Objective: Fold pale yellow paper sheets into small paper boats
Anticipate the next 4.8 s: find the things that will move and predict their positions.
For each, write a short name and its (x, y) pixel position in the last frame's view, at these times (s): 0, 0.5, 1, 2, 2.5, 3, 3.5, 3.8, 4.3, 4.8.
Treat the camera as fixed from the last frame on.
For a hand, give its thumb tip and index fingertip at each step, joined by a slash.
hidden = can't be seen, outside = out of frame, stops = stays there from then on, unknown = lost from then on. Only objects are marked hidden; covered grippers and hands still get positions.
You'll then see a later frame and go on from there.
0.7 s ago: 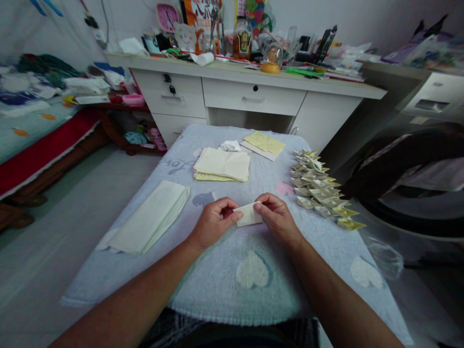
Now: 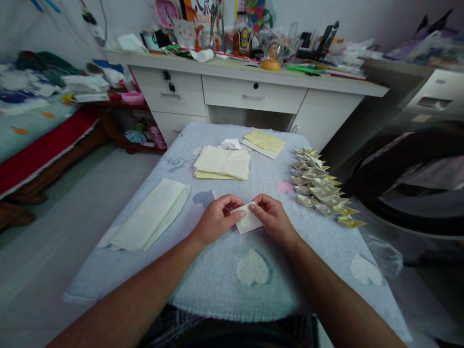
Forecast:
small folded pale yellow paper: (247, 218) (241, 219) (238, 216) (236, 217) (236, 218) (236, 217) (238, 218) (236, 216) stops
left hand: (245, 212)/(242, 208) (243, 209)/(239, 210) (239, 203)/(236, 207) (240, 209)/(239, 206) (240, 208)/(237, 208) (238, 205)/(235, 204) (237, 204)/(232, 205) (235, 203)/(231, 201) (239, 210)/(235, 200) (237, 209)/(233, 212)
right hand: (250, 206)/(253, 210) (248, 211)/(253, 218) (248, 216)/(250, 210) (246, 217)/(248, 212) (247, 217)/(248, 218) (247, 215)/(250, 206) (248, 215)/(252, 219) stops

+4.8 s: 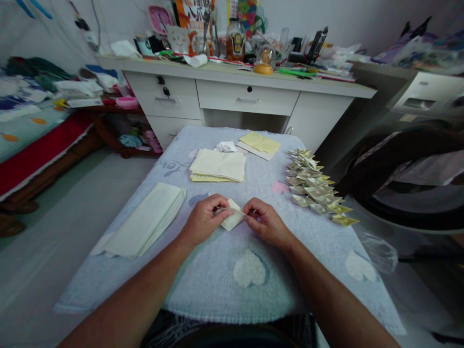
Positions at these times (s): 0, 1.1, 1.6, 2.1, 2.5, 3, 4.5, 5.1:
small folded pale yellow paper: (232, 216) (235, 215) (235, 219) (243, 215) (242, 223) (242, 216) (247, 216) (246, 217)
left hand: (232, 211)/(229, 214) (234, 209)/(228, 210) (235, 210)/(232, 204) (237, 217)/(230, 216) (240, 211)/(235, 216) (237, 215)/(236, 207) (243, 227)/(247, 223) (242, 228)/(248, 217)
right hand: (245, 219)/(245, 219) (245, 214)/(249, 218) (245, 210)/(249, 217) (247, 207)/(251, 211) (242, 214)/(245, 211) (247, 210)/(251, 202) (248, 206)/(255, 200) (252, 213)/(256, 199)

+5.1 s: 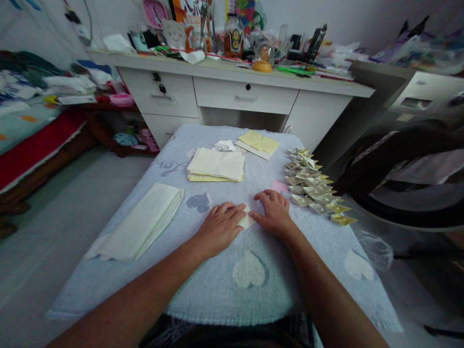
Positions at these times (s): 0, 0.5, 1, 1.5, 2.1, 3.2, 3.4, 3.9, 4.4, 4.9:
left hand: (241, 229)/(247, 217) (239, 229)/(242, 207) (240, 230)/(239, 217) (240, 230)/(241, 219) (233, 226)/(242, 217) (234, 222)/(234, 224) (233, 220)/(233, 222) (232, 216)/(230, 220) stops
right hand: (251, 213)/(255, 199) (250, 210)/(255, 199) (250, 210)/(255, 198) (246, 203)/(257, 198) (251, 232)/(242, 217) (252, 221)/(251, 221) (252, 219)/(252, 220) (251, 215)/(254, 218) stops

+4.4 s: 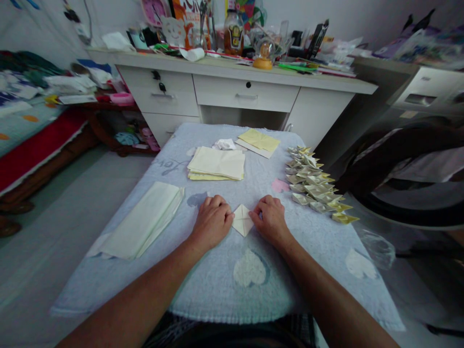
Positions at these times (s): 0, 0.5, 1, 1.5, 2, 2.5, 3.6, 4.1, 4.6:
left hand: (231, 215)/(229, 219) (232, 215)/(229, 217) (231, 215)/(245, 214) (244, 215)/(243, 211) (242, 216)/(243, 212) (241, 216)/(243, 211) (227, 207)/(238, 201) (237, 217)/(245, 213) (236, 217)/(248, 203)
right hand: (252, 212)/(255, 217) (252, 212)/(255, 216) (252, 212)/(255, 216) (251, 212)/(256, 216) (254, 213)/(256, 212) (264, 208)/(259, 203) (247, 212)/(252, 187) (258, 214)/(257, 189) (252, 218)/(254, 212)

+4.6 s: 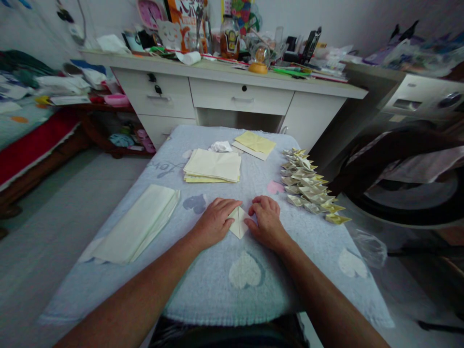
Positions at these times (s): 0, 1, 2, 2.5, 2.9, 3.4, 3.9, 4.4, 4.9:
small folded pale yellow paper: (239, 221) (246, 214) (239, 217) (240, 214) stops
left hand: (232, 219)/(243, 205) (237, 219)/(235, 209) (230, 223)/(233, 223) (232, 217)/(230, 220) (231, 215)/(228, 218) (231, 214)/(226, 218) (230, 214)/(226, 218) (228, 215)/(242, 212) (233, 217)/(241, 212)

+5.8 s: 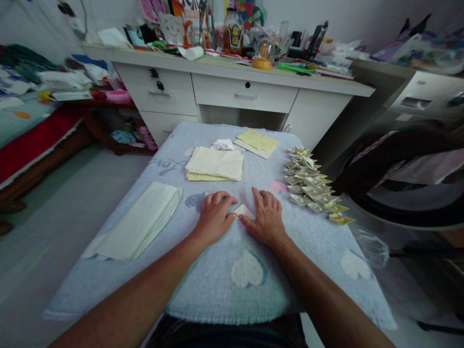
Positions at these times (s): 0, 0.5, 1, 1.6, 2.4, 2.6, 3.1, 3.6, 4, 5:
left hand: (234, 214)/(237, 204) (227, 214)/(238, 206) (226, 214)/(242, 204) (228, 215)/(243, 211) (230, 213)/(236, 199) (228, 211)/(237, 200) (237, 217)/(241, 207) (231, 204)/(235, 203) (239, 214)/(240, 203) (240, 214)/(240, 199)
right hand: (241, 214)/(254, 189) (252, 215)/(258, 188) (259, 217)/(261, 190) (250, 223)/(241, 214) (251, 227)/(241, 219) (244, 222)/(243, 217) (242, 214)/(243, 217) (241, 211)/(248, 200) (242, 211)/(244, 203) (248, 210)/(245, 195)

